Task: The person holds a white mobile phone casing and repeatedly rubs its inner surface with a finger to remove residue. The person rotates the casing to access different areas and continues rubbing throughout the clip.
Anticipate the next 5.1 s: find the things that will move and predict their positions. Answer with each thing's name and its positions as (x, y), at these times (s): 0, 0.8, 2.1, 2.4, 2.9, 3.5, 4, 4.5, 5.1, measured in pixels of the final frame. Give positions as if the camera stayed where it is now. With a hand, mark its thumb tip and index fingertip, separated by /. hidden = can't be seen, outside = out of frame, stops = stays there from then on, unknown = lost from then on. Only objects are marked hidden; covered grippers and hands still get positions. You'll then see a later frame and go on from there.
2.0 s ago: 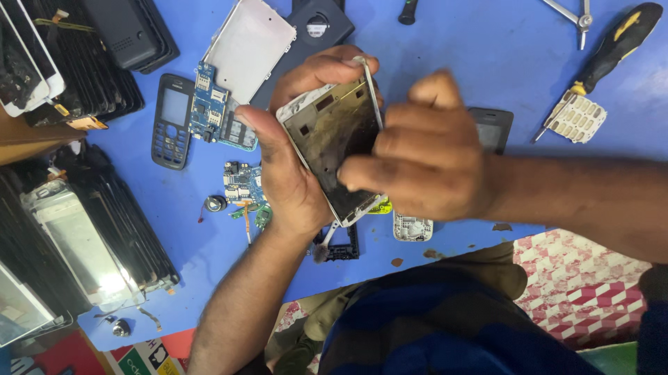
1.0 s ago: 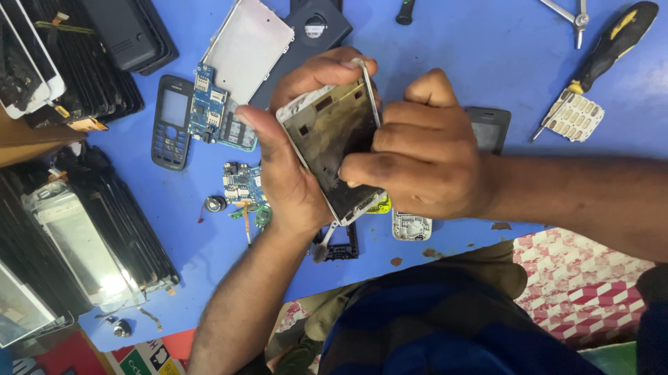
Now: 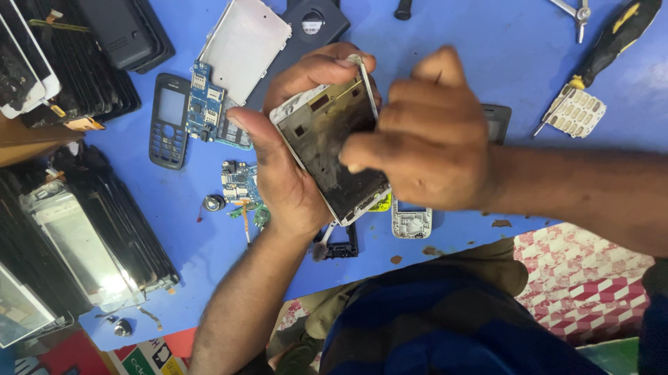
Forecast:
white phone casing with dark metal interior: (331, 141) (331, 141) (333, 144) (336, 146) (337, 146) (327, 146) (321, 160) (320, 166) (319, 154)
left hand: (226, 122)/(339, 104) (224, 120)/(337, 101) (225, 127)/(342, 101) (227, 128)/(343, 100) (227, 125)/(344, 97) (216, 131)/(333, 92) (213, 132)/(333, 94) (212, 134)/(336, 91) (213, 127)/(337, 84)
right hand: (363, 150)/(349, 158) (366, 153)/(353, 162) (361, 162)/(350, 167) (369, 145)/(358, 154) (374, 130)/(360, 144) (365, 134)/(352, 149) (377, 137)/(353, 153) (380, 136)/(353, 152) (366, 141)/(350, 157)

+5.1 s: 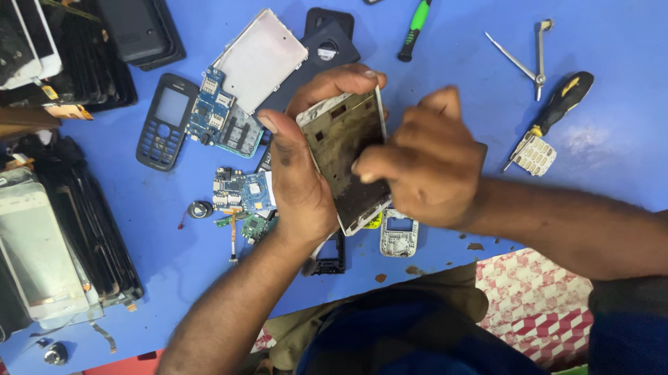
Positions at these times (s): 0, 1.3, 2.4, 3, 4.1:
white phone casing with dark metal interior: (348, 159) (349, 154) (366, 158) (356, 153) (356, 152)
right hand: (374, 155)/(364, 167) (376, 161)/(367, 171) (378, 152)/(379, 156) stops

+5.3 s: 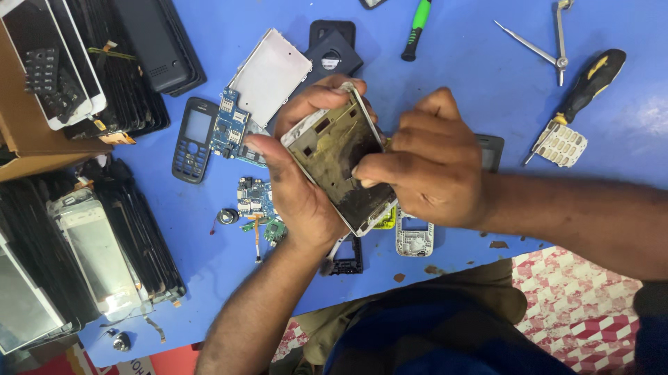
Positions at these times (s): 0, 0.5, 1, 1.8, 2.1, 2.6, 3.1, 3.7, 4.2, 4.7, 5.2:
white phone casing with dark metal interior: (339, 160) (343, 161) (339, 159) (336, 158) (337, 159) (344, 161) (357, 172) (353, 169) (349, 161) stops
left hand: (248, 145)/(338, 113) (250, 145)/(339, 112) (245, 144)/(333, 110) (244, 142)/(333, 107) (247, 144)/(336, 108) (248, 140)/(336, 108) (266, 149)/(367, 125) (268, 143)/(368, 122) (264, 142)/(360, 120) (265, 142)/(359, 121) (263, 142)/(355, 124)
right hand: (373, 159)/(365, 168) (370, 166)/(363, 174) (368, 166)/(362, 173) (369, 163)/(362, 170) (367, 164)/(360, 172) (371, 159)/(359, 164) (371, 162)/(358, 172) (363, 182)/(351, 184) (368, 186)/(355, 194) (367, 193)/(355, 193) (365, 196)/(354, 195)

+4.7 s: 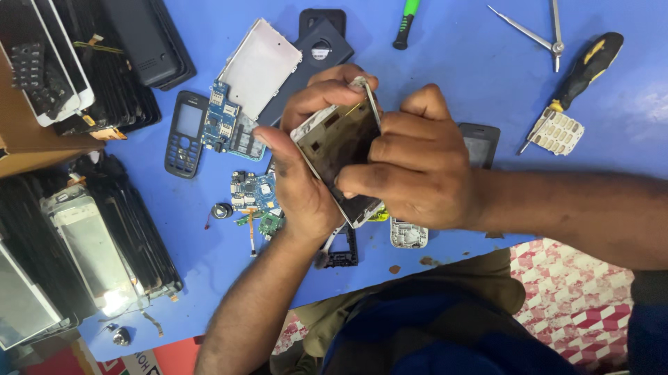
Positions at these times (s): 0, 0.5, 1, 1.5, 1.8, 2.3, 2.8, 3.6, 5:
white phone casing with dark metal interior: (341, 154) (342, 154) (341, 151) (346, 162) (318, 161) (294, 157) (285, 156) (280, 149) (290, 142)
left hand: (251, 137)/(350, 113) (249, 138)/(347, 116) (249, 135)/(345, 113) (243, 142)/(342, 116) (203, 141)/(304, 101) (173, 135)/(283, 67) (170, 148)/(279, 53) (163, 157)/(302, 53) (194, 114)/(291, 88)
right hand: (360, 188)/(348, 188) (359, 190)/(347, 190) (359, 190)/(350, 189) (367, 167)/(360, 172) (382, 132)/(364, 125) (386, 135)/(377, 124) (383, 136)/(376, 129) (387, 136)/(381, 127) (375, 132)/(374, 127)

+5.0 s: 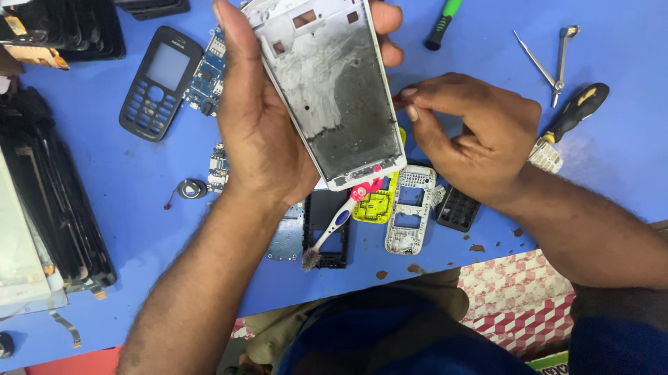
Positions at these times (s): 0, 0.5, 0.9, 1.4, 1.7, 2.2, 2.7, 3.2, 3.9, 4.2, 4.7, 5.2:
white phone casing with dark metal interior: (330, 89) (352, 79) (373, 85) (372, 93) (343, 107) (328, 108) (335, 134) (362, 135) (366, 134) (373, 134) stops
small thin metal blade: (400, 101) (431, 39) (417, 61) (413, 74) (410, 84) (394, 105) (404, 110) (372, 129) (366, 146) hidden hidden hidden
left hand: (210, 22)/(351, 18) (238, 30)/(365, 7) (299, 37)/outside (301, 16)/(373, 10) (251, 39)/(341, 13) (245, 45)/(335, 24) (273, 69)/(362, 58) (311, 85)/(377, 88) (303, 91)/(374, 92) (320, 84)/(377, 94) (328, 77)/(384, 93) (337, 76)/(390, 97)
right hand: (410, 102)/(419, 92) (437, 63)/(441, 36) (429, 79)/(412, 80) (419, 99)/(405, 92) (422, 96)/(399, 92) (405, 111)/(389, 109) (416, 111)/(413, 90) (401, 132)/(394, 125) (398, 144)/(388, 138) (405, 149)/(390, 139) (406, 150)/(382, 141) (399, 152)/(381, 149)

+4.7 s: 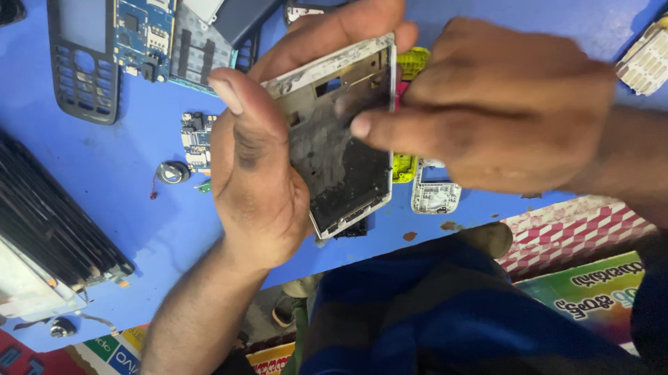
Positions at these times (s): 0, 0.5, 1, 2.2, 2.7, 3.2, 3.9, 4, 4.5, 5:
white phone casing with dark metal interior: (337, 135) (339, 136) (342, 137) (335, 137) (327, 140) (325, 140) (318, 134) (324, 140) (307, 162) (314, 174)
left hand: (212, 99)/(368, 40) (233, 90)/(379, 47) (241, 94)/(380, 54) (203, 95)/(354, 50) (185, 88)/(354, 41) (170, 88)/(347, 42) (153, 81)/(346, 27) (153, 88)/(347, 32) (123, 81)/(351, 26) (143, 87)/(361, 37)
right hand: (412, 122)/(370, 121) (402, 125)/(372, 127) (397, 115)/(359, 122) (406, 121)/(371, 128) (407, 122)/(367, 133) (398, 117)/(358, 125) (394, 145)/(365, 141) (387, 147)/(364, 138) (397, 153)/(364, 148) (393, 143)/(362, 140)

